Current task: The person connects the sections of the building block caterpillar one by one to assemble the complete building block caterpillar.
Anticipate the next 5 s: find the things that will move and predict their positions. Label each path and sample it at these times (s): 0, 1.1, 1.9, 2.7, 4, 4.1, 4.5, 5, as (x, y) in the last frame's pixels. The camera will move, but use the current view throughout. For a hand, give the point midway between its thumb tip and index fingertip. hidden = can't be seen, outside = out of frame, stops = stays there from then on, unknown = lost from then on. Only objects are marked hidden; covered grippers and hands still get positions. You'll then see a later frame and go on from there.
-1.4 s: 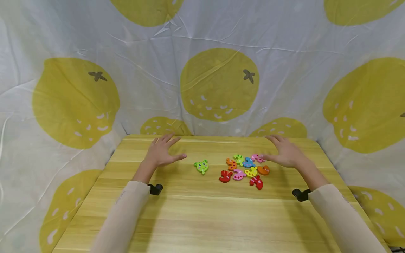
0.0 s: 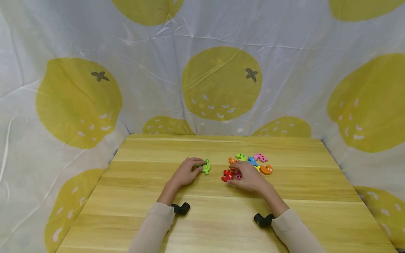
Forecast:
red caterpillar body block: (228, 176) (220, 173) (213, 172) (211, 173) (206, 172) stops
orange dotted caterpillar block: (233, 162) (233, 162) (233, 162) (233, 162) (234, 163) (233, 163) (232, 165) (224, 169)
right hand: (224, 176) (213, 175) (205, 173) (204, 174) (227, 164) (228, 164) (226, 164) (217, 170)

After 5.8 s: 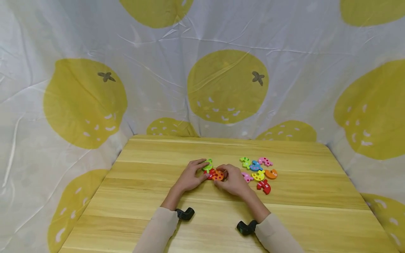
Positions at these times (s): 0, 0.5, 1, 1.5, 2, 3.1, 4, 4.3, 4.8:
pink dotted caterpillar block: (247, 177) (247, 177) (247, 177) (247, 177) (246, 179) (243, 178) (224, 172) stops
right hand: (211, 176) (210, 178) (213, 176) (234, 176) (239, 179) (235, 180) (218, 173) stops

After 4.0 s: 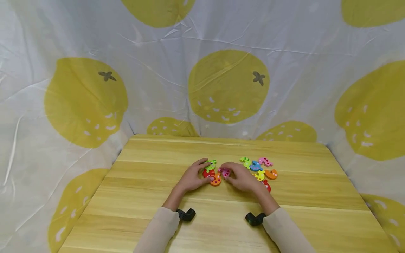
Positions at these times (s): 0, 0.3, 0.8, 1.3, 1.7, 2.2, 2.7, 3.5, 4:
green dotted caterpillar block: (246, 162) (246, 162) (246, 162) (246, 162) (246, 162) (246, 162) (246, 162) (243, 163) (233, 166)
right hand: (218, 173) (215, 174) (217, 174) (217, 175) (225, 172) (239, 164) (242, 164) (238, 165) (227, 168)

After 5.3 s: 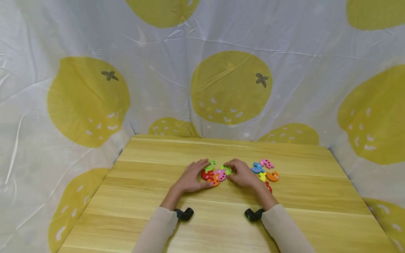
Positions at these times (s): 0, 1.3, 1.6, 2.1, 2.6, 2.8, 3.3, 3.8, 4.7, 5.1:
blue caterpillar body block: (258, 168) (258, 169) (259, 169) (258, 168) (258, 166) (257, 166) (247, 167) (238, 169) (233, 171) (233, 171)
right hand: (221, 171) (252, 170) (252, 169) (252, 168) (252, 166) (251, 166) (240, 168) (231, 169) (226, 171) (226, 172)

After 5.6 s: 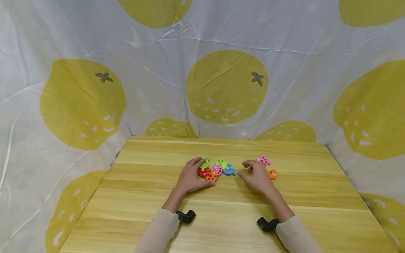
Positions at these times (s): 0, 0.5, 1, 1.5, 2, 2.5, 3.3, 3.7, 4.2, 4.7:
yellow dotted caterpillar block: (258, 177) (259, 177) (259, 177) (257, 177) (255, 175) (254, 175) (240, 172) (234, 173) stops
right hand: (236, 170) (252, 175) (256, 180) (251, 178) (249, 175) (247, 175) (234, 173) stops

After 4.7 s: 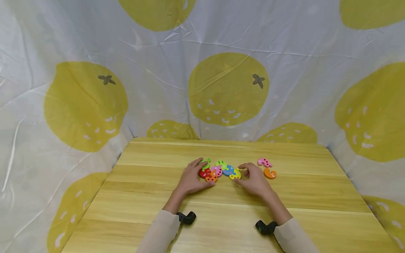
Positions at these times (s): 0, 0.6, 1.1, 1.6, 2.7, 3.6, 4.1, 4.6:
red caterpillar body block: (266, 187) (265, 187) (264, 187) (260, 186) (245, 167) (239, 168) stops
right hand: (232, 175) (253, 187) (257, 189) (255, 190) (240, 170) (235, 170) (237, 172) (243, 169)

